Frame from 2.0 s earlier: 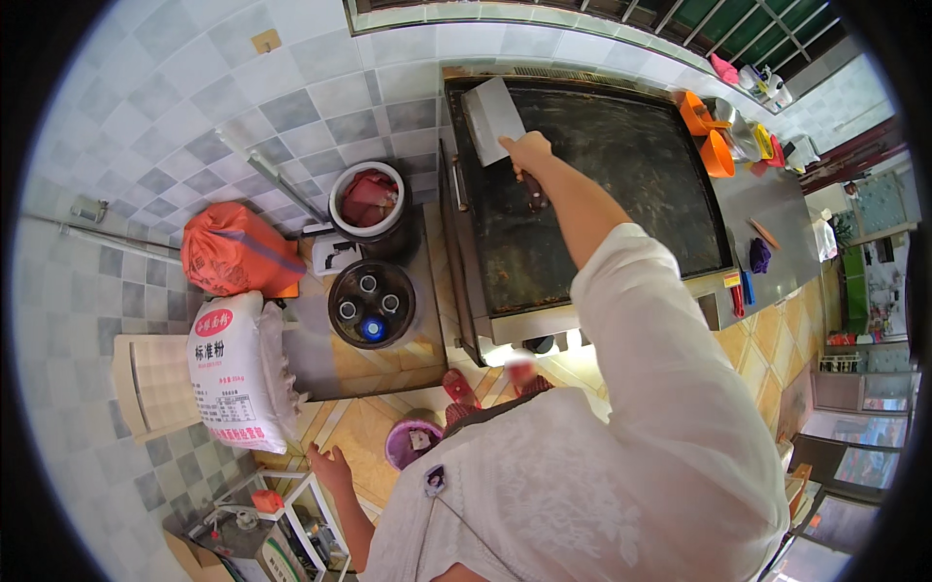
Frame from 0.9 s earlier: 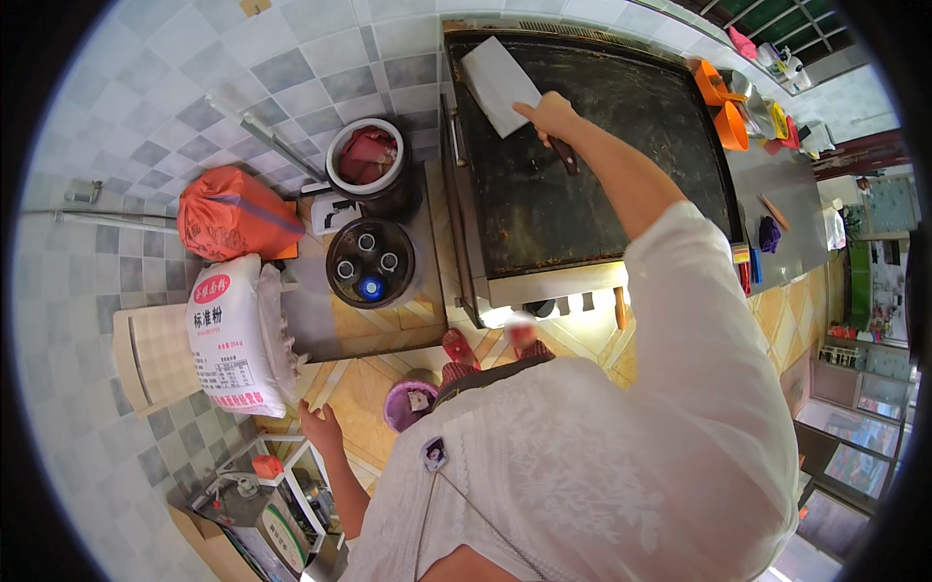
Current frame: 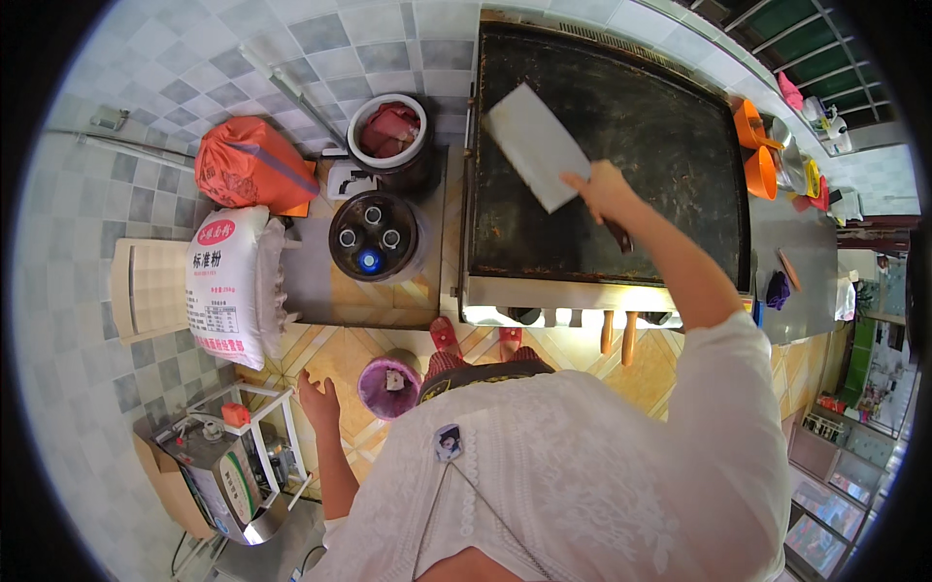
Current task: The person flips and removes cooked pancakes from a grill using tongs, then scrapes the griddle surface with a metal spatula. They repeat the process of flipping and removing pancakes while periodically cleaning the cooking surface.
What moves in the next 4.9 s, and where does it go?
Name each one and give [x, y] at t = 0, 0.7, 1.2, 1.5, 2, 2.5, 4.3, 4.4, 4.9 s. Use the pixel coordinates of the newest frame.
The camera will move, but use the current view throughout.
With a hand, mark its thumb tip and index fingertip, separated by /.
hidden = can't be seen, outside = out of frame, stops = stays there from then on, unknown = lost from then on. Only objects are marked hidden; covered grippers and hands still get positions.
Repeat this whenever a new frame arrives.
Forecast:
cleaver with dark wooden handle: [545, 154] [565, 99] [541, 56] [542, 51] [573, 66] [553, 52] [631, 72] [639, 90] [661, 98]
left hand: [327, 380]/[303, 369] [331, 378]/[305, 364] [356, 422]/[330, 411] [364, 420]/[337, 409] [388, 441]/[360, 434] [376, 426]/[348, 417] [488, 436]/[460, 430] [489, 440]/[462, 435] [499, 439]/[471, 435]
right hand: [562, 178]/[591, 199] [609, 119]/[606, 114] [583, 68]/[583, 67] [581, 62]/[581, 62] [610, 75]/[609, 75] [592, 66]/[592, 64] [665, 88]/[664, 89] [672, 103]/[671, 102] [691, 112]/[690, 112]

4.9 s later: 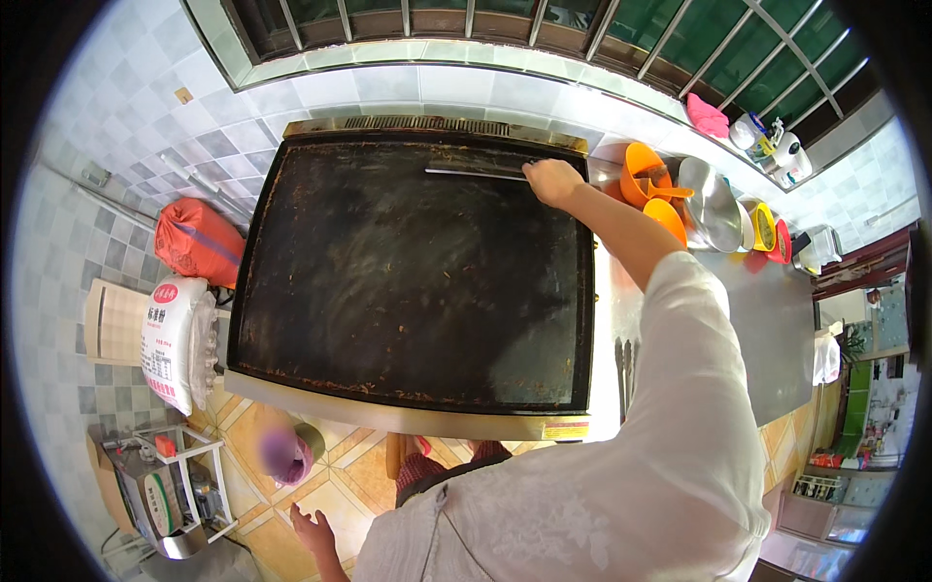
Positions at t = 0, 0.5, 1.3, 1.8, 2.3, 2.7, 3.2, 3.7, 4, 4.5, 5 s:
cleaver with dark wooden handle: [491, 170] [496, 156] [484, 165] [507, 188] [493, 231] [501, 262] [489, 232] [512, 196] [502, 200] [523, 175] [523, 182]
right hand: [534, 178]/[536, 179] [537, 169]/[540, 169] [531, 175]/[533, 173] [554, 192]/[555, 190] [549, 240]/[547, 235] [515, 330]/[523, 308] [579, 373]/[578, 348] [652, 385]/[649, 377] [652, 372]/[649, 365] [652, 370]/[648, 363] [649, 387]/[647, 380]

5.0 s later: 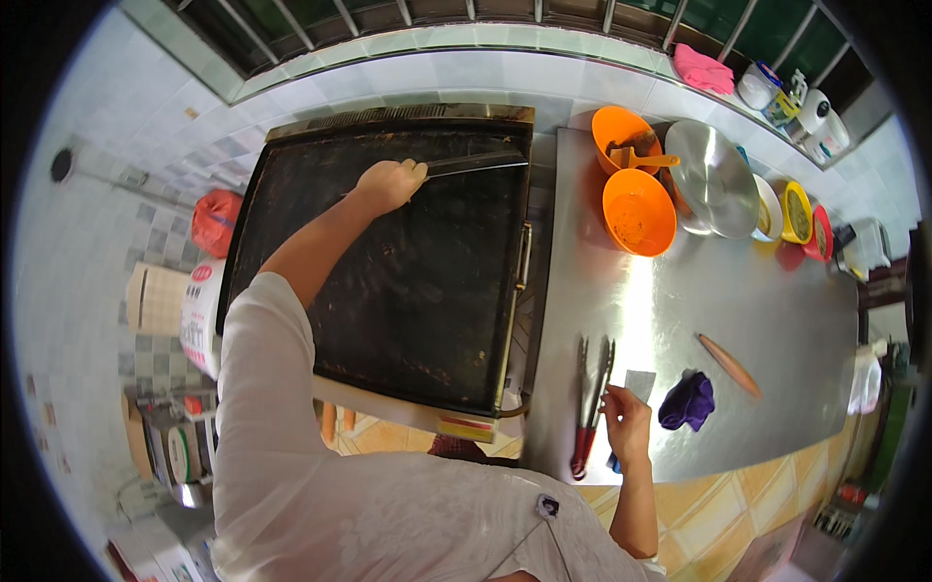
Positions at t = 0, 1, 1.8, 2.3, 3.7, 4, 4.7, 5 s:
cleaver with dark wooden handle: [466, 163] [478, 148] [469, 136] [458, 154] [479, 177] [479, 175] [474, 177] [484, 177]
left hand: [416, 180]/[413, 175] [437, 149]/[423, 144] [429, 146]/[415, 140] [417, 154]/[404, 147] [467, 190]/[465, 205] [471, 187]/[468, 209] stops
right hand: [608, 399]/[608, 389] [537, 440]/[540, 429] [538, 442]/[541, 433] [537, 445]/[539, 435] [630, 402]/[627, 393] [648, 393]/[644, 386] [642, 387]/[638, 379] [640, 392]/[638, 383]

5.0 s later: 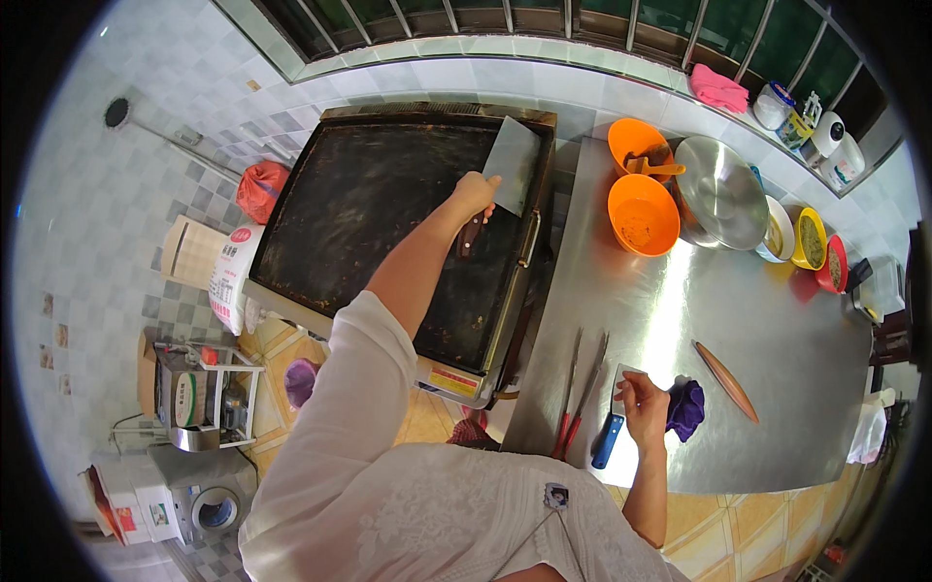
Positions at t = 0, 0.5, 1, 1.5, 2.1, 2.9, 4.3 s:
cleaver with dark wooden handle: [508, 170] [505, 170] [509, 173] [500, 190] [491, 189] [499, 188] [497, 194]
left hand: [500, 179]/[491, 194] [497, 177]/[490, 192] [502, 180]/[491, 198] [486, 199]/[474, 219] [484, 202]/[472, 222] [492, 197]/[479, 217] [489, 207]/[476, 220]
right hand: [627, 384]/[626, 375] [627, 399]/[625, 389] [614, 393]/[613, 386] [599, 393]/[599, 384] [592, 391]/[593, 383] [600, 398]/[599, 388] [589, 405]/[589, 395]

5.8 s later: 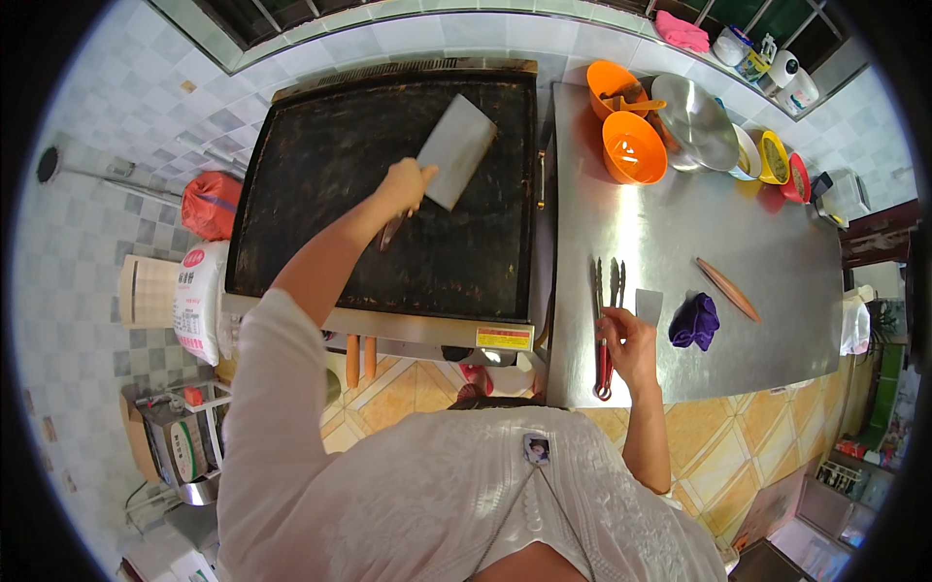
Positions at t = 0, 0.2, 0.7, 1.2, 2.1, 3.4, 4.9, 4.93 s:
cleaver with dark wooden handle: [453, 156] [471, 123] [488, 131] [468, 221] [409, 134] [390, 158] [499, 271] [497, 270]
left hand: [436, 171]/[417, 190] [464, 133]/[451, 154] [479, 138]/[464, 159] [442, 234]/[419, 246] [402, 151]/[381, 170] [392, 176]/[379, 196] [398, 385]/[408, 388] [394, 391]/[405, 393]
right hand: [610, 323]/[606, 312] [613, 330]/[608, 319] [625, 328]/[622, 319] [607, 324]/[604, 314] [607, 331]/[603, 318] [618, 325]/[615, 318] [566, 308]/[570, 315] [562, 307]/[566, 313]

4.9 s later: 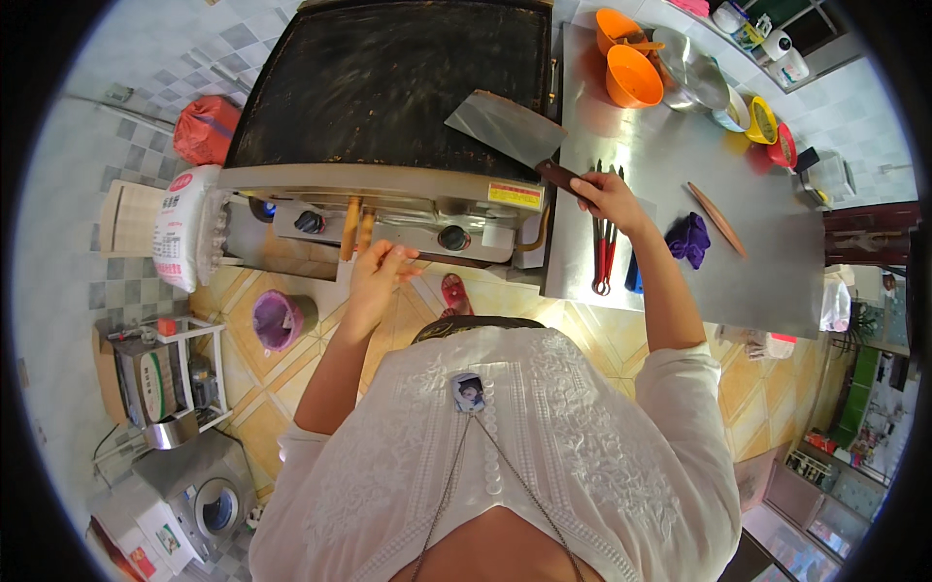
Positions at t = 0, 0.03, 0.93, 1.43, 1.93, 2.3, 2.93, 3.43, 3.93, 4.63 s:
metal tongs with red grips: [604, 233] [604, 233] [597, 214] [475, 348] [419, 366] [410, 420] [419, 398] [399, 429] [391, 370] [390, 347]
grill rack drawer with wooden handle: [376, 221] [376, 221] [376, 221] [362, 248] [345, 324] [316, 356] [307, 374] [297, 386] [306, 364] [314, 357]
round golden pancake: hidden hidden hidden hidden [378, 294] [352, 377] [354, 354] [343, 413] [374, 307] [374, 307]
left hand: [400, 247]/[409, 254] [394, 253]/[404, 261] [327, 270]/[323, 274] [399, 239]/[396, 248] [374, 386]/[375, 387] [343, 395]/[354, 381] [322, 380]/[352, 387] [314, 384]/[347, 386] [330, 383]/[354, 393] [341, 385]/[354, 396]
right hand: [573, 184]/[575, 195] [569, 183]/[571, 195] [593, 254]/[600, 254] [463, 389]/[466, 394] [420, 388]/[421, 394] [423, 454]/[429, 455] [445, 436]/[450, 424] [458, 455]/[436, 437] [422, 407]/[432, 393] [430, 376]/[431, 361]

